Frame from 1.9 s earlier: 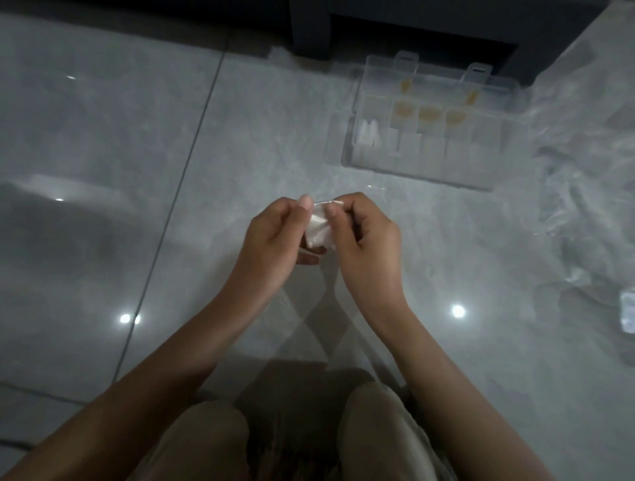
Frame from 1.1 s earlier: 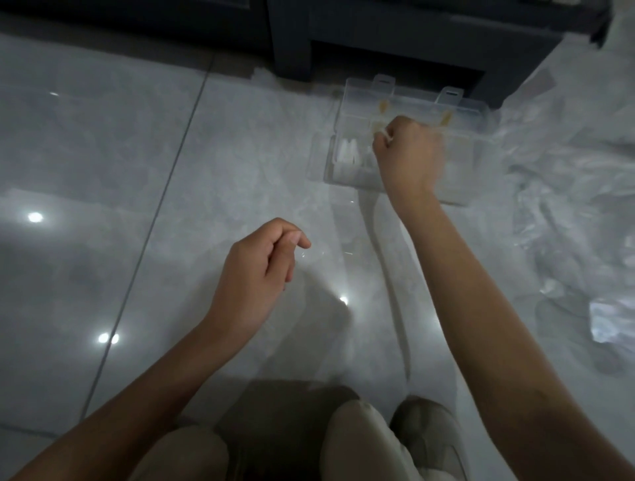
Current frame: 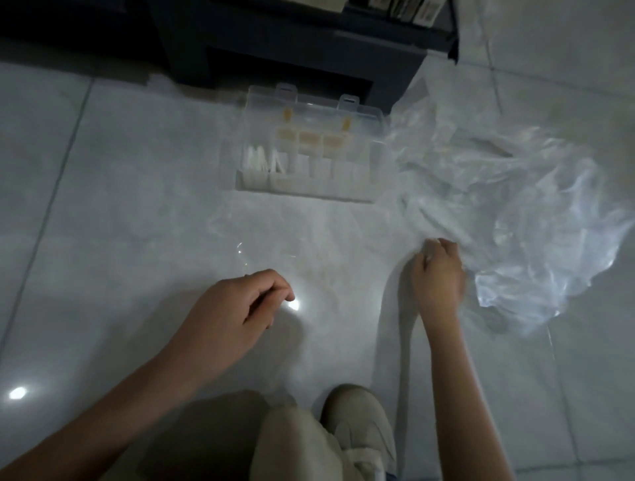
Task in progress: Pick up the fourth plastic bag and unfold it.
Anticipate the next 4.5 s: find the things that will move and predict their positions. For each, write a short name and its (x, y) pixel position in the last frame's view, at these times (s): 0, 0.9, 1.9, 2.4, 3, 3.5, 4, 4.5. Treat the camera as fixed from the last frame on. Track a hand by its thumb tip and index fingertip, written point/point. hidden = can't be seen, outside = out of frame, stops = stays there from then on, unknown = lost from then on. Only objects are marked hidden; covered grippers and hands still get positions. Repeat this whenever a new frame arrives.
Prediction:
clear plastic bag with handles: (442, 223) (273, 229) (250, 240) (243, 238) (235, 274) (244, 285) (229, 284) (215, 298)
left hand: (285, 293)/(293, 296) (203, 227)/(229, 203) (157, 210)/(162, 210) (167, 221)/(173, 220) (159, 219)/(168, 223) (137, 215)/(154, 224) (136, 222)/(160, 228) (116, 228)/(129, 228)
right hand: (424, 254)/(427, 248) (288, 246)/(321, 174) (316, 232)/(307, 241) (254, 263)/(299, 195) (291, 227)/(282, 223) (318, 218)/(304, 215) (259, 253)/(262, 217) (280, 235)/(275, 234)

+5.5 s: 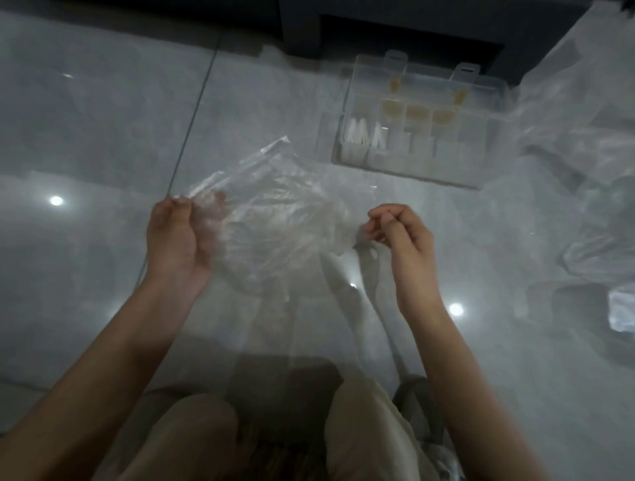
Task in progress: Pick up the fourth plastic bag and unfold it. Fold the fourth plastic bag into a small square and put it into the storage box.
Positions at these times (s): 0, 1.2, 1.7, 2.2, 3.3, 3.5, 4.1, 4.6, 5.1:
clear plastic bag with handles: (276, 218) (271, 234) (279, 254) (284, 258) (308, 260) (314, 261) (304, 260) (318, 263) (328, 263)
left hand: (194, 202)/(211, 189) (189, 247)/(199, 240) (244, 172)/(247, 179) (223, 176)/(228, 189) (236, 211)/(245, 220) (240, 216)/(249, 223) (233, 213)/(237, 197) (282, 256)/(270, 213) (302, 301)/(303, 261)
right hand: (379, 217)/(367, 217) (340, 295)/(339, 252) (334, 235)/(337, 219) (364, 259)/(373, 263) (428, 216)/(426, 202) (428, 214)/(428, 206) (369, 209)/(378, 187) (363, 238)/(386, 205) (372, 275)/(370, 240)

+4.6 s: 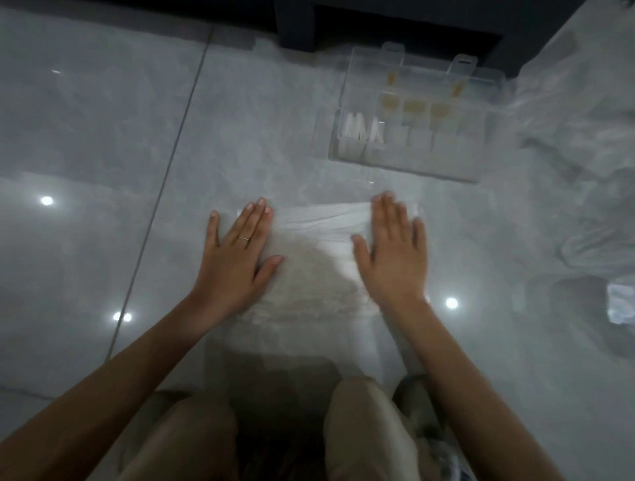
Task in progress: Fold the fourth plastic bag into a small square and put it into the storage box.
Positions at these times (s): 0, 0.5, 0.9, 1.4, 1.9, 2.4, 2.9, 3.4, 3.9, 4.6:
clear plastic bag with handles: (316, 260) (325, 260) (313, 261) (311, 258) (309, 258) (315, 230) (314, 251) (309, 240) (319, 241) (336, 233)
left hand: (278, 254)/(266, 210) (299, 299)/(300, 259) (265, 279)/(231, 243) (270, 274)/(251, 242) (256, 249)/(257, 225) (256, 234)/(256, 217) (244, 217)/(254, 226) (270, 238)/(273, 206) (292, 256)/(284, 217) (279, 247)/(270, 211)
right hand: (360, 234)/(383, 200) (370, 272)/(367, 236) (407, 266)/(408, 248) (346, 265)/(367, 240) (357, 257)/(352, 232) (379, 235)/(382, 218) (376, 217)/(373, 225) (344, 220)/(339, 196) (347, 260)/(367, 224) (294, 256)/(300, 221)

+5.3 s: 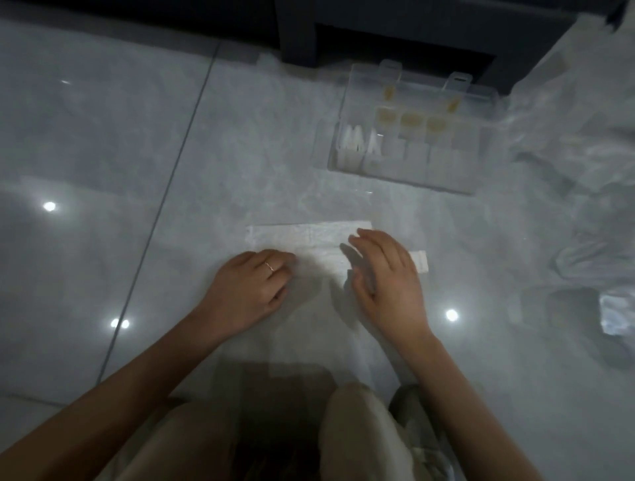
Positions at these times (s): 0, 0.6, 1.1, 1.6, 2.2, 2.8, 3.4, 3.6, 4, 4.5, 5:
clear plastic bag with handles: (322, 246) (315, 248) (310, 246) (310, 244) (309, 242) (314, 240) (324, 240) (338, 236) (324, 240) (330, 236) (331, 233)
left hand: (284, 277)/(286, 269) (280, 267)/(285, 261) (271, 248)/(268, 237) (261, 245)/(258, 235) (262, 241)/(256, 240) (291, 259)/(282, 220) (287, 272)/(276, 230) (281, 271)/(278, 229) (280, 272)/(267, 228) (276, 272)/(271, 227) (275, 273)/(277, 232)
right hand: (357, 266)/(354, 237) (344, 266)/(332, 250) (348, 253)/(338, 252) (356, 237)/(359, 236) (348, 224)/(366, 233) (349, 222)/(369, 232) (398, 202)/(406, 193) (279, 256)/(286, 224) (356, 254)/(372, 222) (303, 269)/(311, 235) (293, 269)/(302, 233)

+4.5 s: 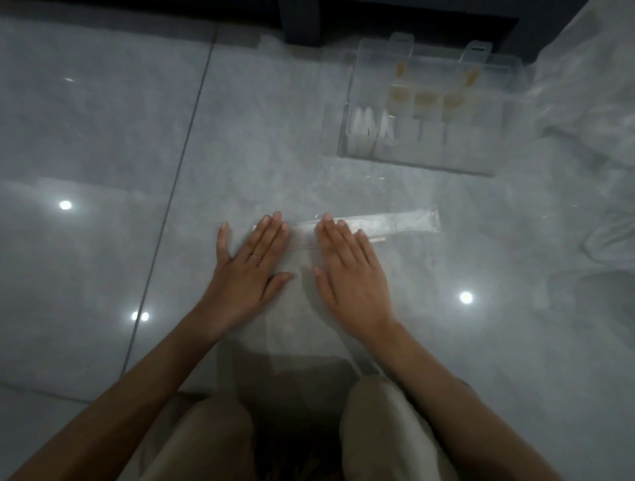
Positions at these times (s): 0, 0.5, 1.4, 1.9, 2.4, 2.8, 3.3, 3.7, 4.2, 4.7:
clear plastic bag with handles: (342, 227) (343, 223) (352, 225) (351, 226) (353, 230) (353, 235) (355, 218) (351, 239) (351, 245) (366, 165)
left hand: (289, 266)/(282, 220) (287, 267)/(288, 225) (340, 231)/(331, 204) (334, 237)/(331, 220) (349, 247)/(339, 222) (356, 255)/(334, 218) (345, 239)/(335, 227) (347, 237)/(354, 207) (344, 231)/(345, 215) (302, 181)/(298, 187)
right hand: (317, 262)/(323, 226) (306, 262)/(314, 225) (396, 250)/(383, 242) (384, 243)/(373, 239) (379, 234)/(404, 204) (373, 225)/(398, 187) (364, 232)/(376, 222) (361, 238)/(360, 207) (363, 232)/(360, 216) (389, 185)/(380, 181)

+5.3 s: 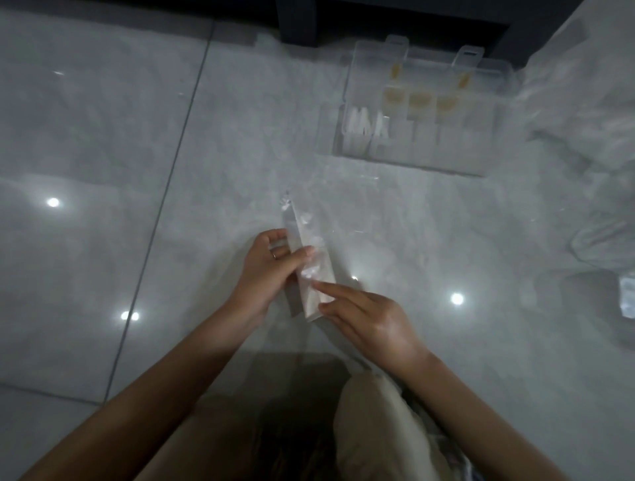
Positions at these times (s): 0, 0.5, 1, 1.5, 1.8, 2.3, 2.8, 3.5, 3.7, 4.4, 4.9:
clear plastic bag with handles: (312, 266) (311, 262) (302, 240) (310, 257) (319, 265) (315, 241) (312, 234) (307, 224) stops
left hand: (309, 244)/(290, 231) (301, 232)/(294, 235) (289, 223)/(283, 230) (283, 254)/(300, 213) (305, 258)/(324, 250) (307, 250)/(312, 256) (312, 261)/(317, 255) (305, 288)/(309, 261) (305, 286)/(308, 260) (315, 239)/(306, 237) (311, 239)/(303, 240)
right hand: (327, 305)/(325, 306) (319, 311)/(321, 274) (330, 289)/(320, 266) (338, 300)/(330, 296) (342, 293)/(337, 290) (342, 295)/(335, 295) (341, 291)/(334, 291) (327, 268)/(339, 274) (324, 265)/(330, 259) (328, 258)/(330, 241) (353, 304)/(334, 275)

